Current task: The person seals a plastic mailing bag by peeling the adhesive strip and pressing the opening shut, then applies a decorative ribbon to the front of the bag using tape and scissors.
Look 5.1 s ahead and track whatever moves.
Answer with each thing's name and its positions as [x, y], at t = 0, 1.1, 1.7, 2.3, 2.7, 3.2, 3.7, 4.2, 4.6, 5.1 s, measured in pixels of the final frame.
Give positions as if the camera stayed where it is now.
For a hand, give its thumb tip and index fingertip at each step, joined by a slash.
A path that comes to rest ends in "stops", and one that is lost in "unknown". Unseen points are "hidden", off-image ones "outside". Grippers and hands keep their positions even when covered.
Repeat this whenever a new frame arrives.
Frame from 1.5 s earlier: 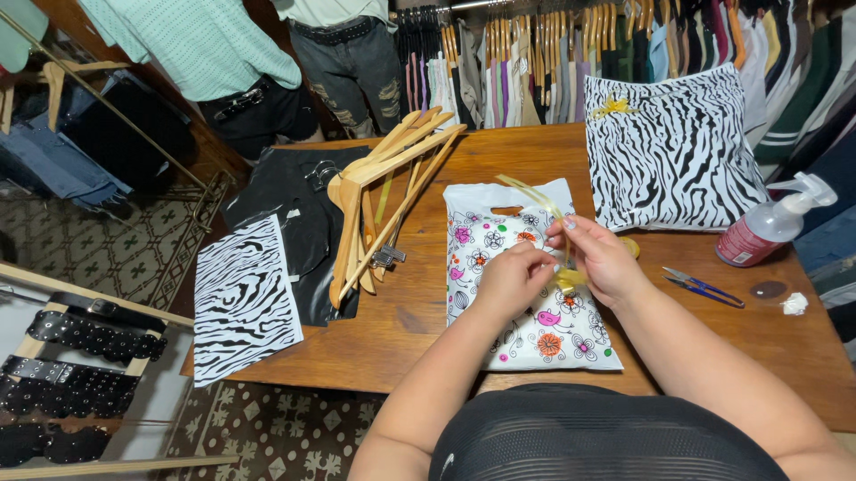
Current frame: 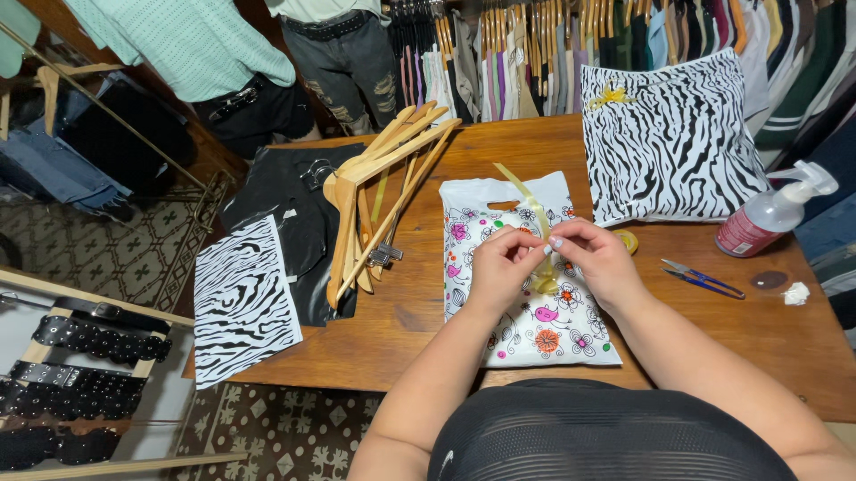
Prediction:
gold ribbon bow: [544, 274] [545, 263] [551, 286] [549, 289] [555, 289] [550, 289] [541, 292] [551, 292] [532, 267] [532, 257]
left hand: [545, 247]/[542, 243] [494, 227]/[496, 226] [553, 250]/[551, 245] [538, 255]/[533, 257] [544, 264]/[535, 255] [536, 254]/[540, 248] [538, 255]/[551, 246] [546, 253]/[550, 257] [524, 250]/[530, 250] [498, 246]/[494, 245]
right hand: [552, 241]/[548, 232] [582, 225]/[578, 224] [547, 256]/[538, 254] [550, 255]/[542, 239] [555, 255]/[546, 250] [552, 258]/[544, 264] [545, 266]/[548, 279] [544, 265]/[540, 255] [583, 241]/[581, 241] [615, 229]/[607, 251]

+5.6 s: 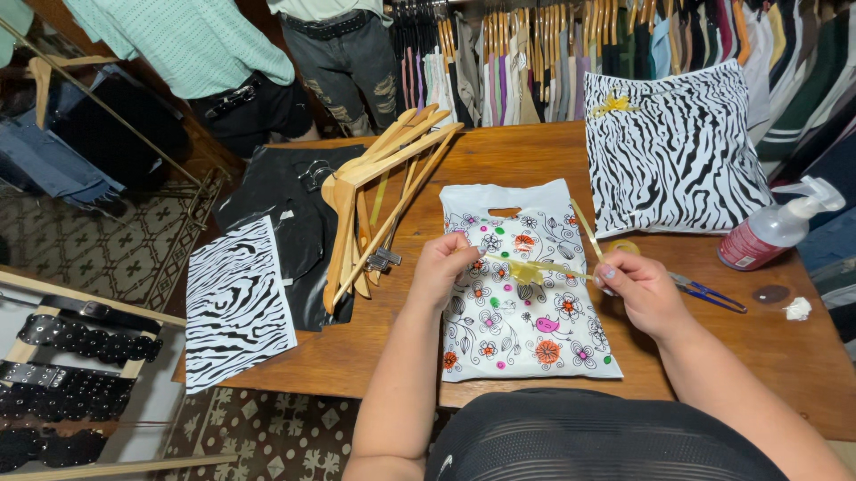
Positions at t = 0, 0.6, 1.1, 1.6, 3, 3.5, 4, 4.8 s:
gold ribbon bow: [526, 273] [536, 264] [532, 274] [553, 275] [510, 270] [521, 278] [529, 279] [519, 271]
left hand: [482, 250]/[465, 261] [467, 245]/[448, 258] [516, 260]/[516, 250] [546, 279]/[544, 253] [514, 284]/[523, 260] [530, 293]/[539, 261] [533, 299]/[528, 274] [520, 282]/[515, 274]
right hand: [603, 263]/[600, 284] [615, 259]/[612, 282] [620, 239]/[611, 266] [607, 249]/[598, 277] [550, 296]/[546, 310] [525, 305]/[518, 293] [537, 299]/[518, 310] [538, 300]/[544, 318]

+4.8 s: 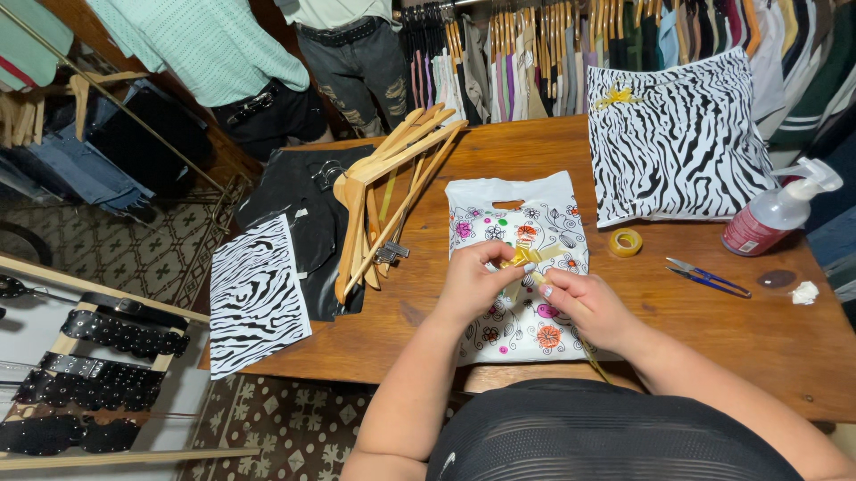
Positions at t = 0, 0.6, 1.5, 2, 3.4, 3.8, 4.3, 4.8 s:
gold ribbon bow: [524, 259] [499, 244] [505, 240] [535, 227] [561, 246] stops
blue thread snips: [708, 277] [708, 277] [704, 281] [654, 256] [577, 272] [571, 268] [575, 260] [581, 262]
left hand: [525, 269]/[519, 262] [500, 257]/[498, 242] [504, 243]/[498, 234] [530, 242]/[527, 232] [556, 258]/[552, 254] stops
right hand: [543, 287]/[550, 306] [622, 351]/[632, 366] [710, 301]/[718, 279] [663, 272]/[663, 256] [573, 278]/[570, 283] [575, 265]/[559, 274] [564, 277]/[583, 263] [561, 267]/[587, 264]

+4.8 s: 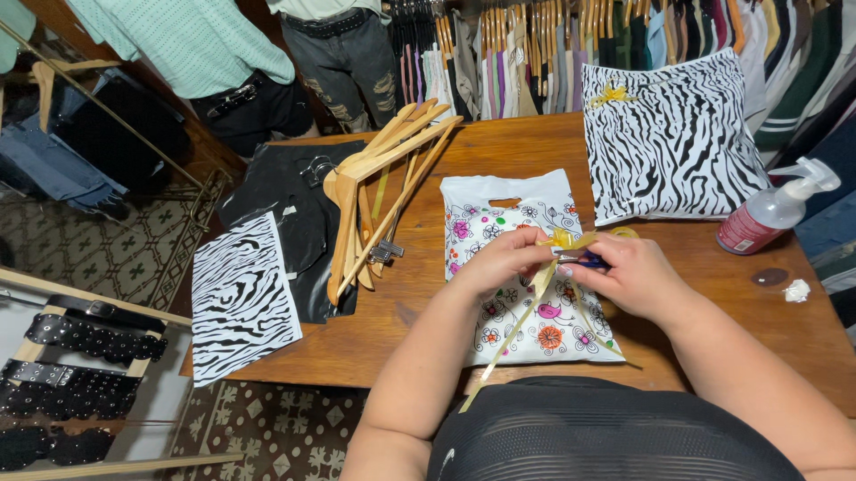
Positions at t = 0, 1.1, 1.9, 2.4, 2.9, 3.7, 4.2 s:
gold ribbon bow: [562, 243] [558, 244] [558, 264] [552, 270] [546, 272] [529, 266] [496, 242]
blue thread snips: [583, 261] [582, 261] [581, 265] [589, 265] [589, 270] [599, 271] hidden
left hand: [554, 252]/[552, 258] [556, 263]/[554, 216] [566, 274]/[565, 261] [554, 280]/[567, 260] [563, 273]/[570, 268] [546, 265]/[550, 262] [504, 243]/[507, 239]
right hand: [559, 265]/[583, 263] [568, 267]/[564, 267] [568, 270]/[566, 281] [572, 267]/[572, 282] [572, 271]/[575, 290] [594, 273]/[595, 294] [706, 287]/[692, 306]

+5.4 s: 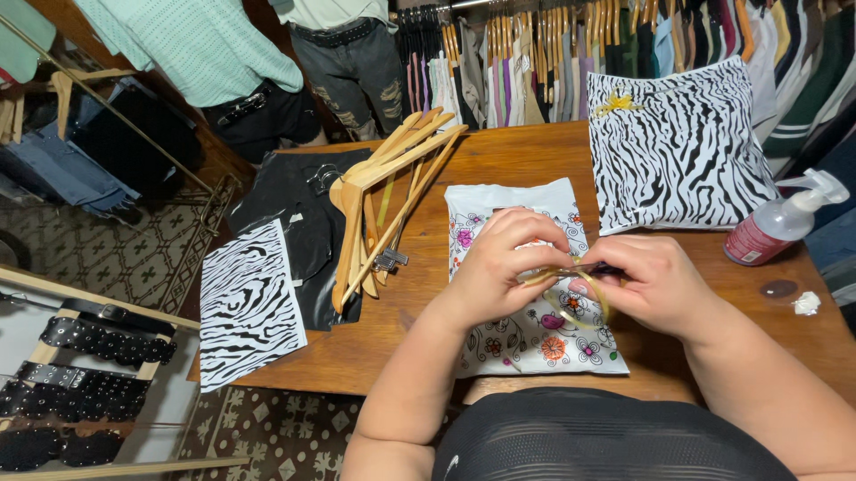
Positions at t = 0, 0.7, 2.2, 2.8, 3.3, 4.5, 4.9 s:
blue thread snips: [597, 270] [600, 273] [608, 272] [617, 271] [606, 273] [606, 280] [610, 281]
left hand: [567, 274]/[571, 264] [575, 278]/[580, 269] [574, 276]/[578, 264] [574, 275]/[585, 267] [570, 273]/[576, 264] [580, 277]/[588, 275] [581, 278]/[589, 276]
right hand: [573, 288]/[582, 271] [584, 281]/[593, 279] [591, 295]/[590, 249] [607, 281]/[596, 266] [595, 284]/[604, 275] [581, 286]/[595, 282] [582, 287]/[599, 278]

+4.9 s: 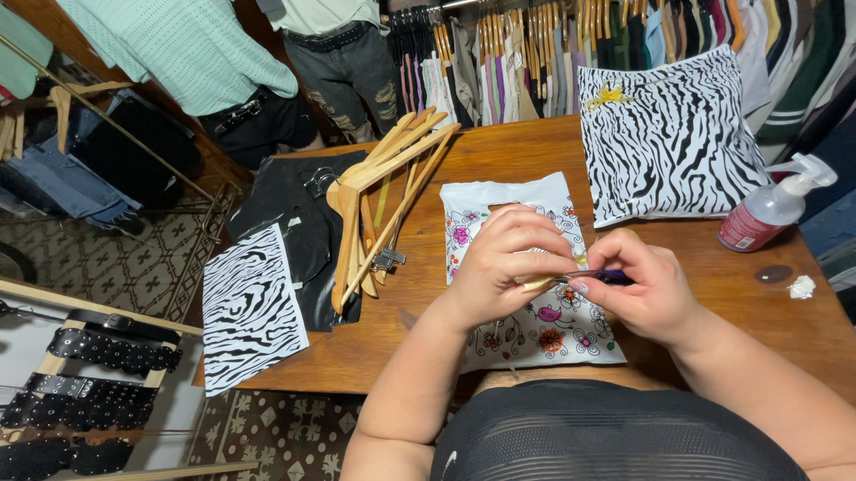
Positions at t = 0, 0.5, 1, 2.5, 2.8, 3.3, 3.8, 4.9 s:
gold ribbon bow: [542, 282] [544, 276] [511, 244] [517, 260] [527, 271] [532, 275] [527, 274] [483, 236]
blue thread snips: [602, 275] [613, 289] [654, 327] [581, 252] [580, 255] [581, 261] [584, 260] [756, 403]
left hand: [571, 273]/[578, 271] [567, 266]/[572, 265] [525, 234]/[534, 230] [537, 256]/[544, 248] [548, 255]/[553, 258] [545, 264]/[559, 258] [546, 265]/[558, 256] [496, 229]/[500, 220]
right hand: [574, 282]/[590, 272] [585, 293]/[608, 283] [640, 345]/[652, 323] [563, 273]/[573, 247] [562, 272]/[572, 252] [585, 273]/[578, 261] [567, 273]/[580, 254] [773, 425]/[774, 397]

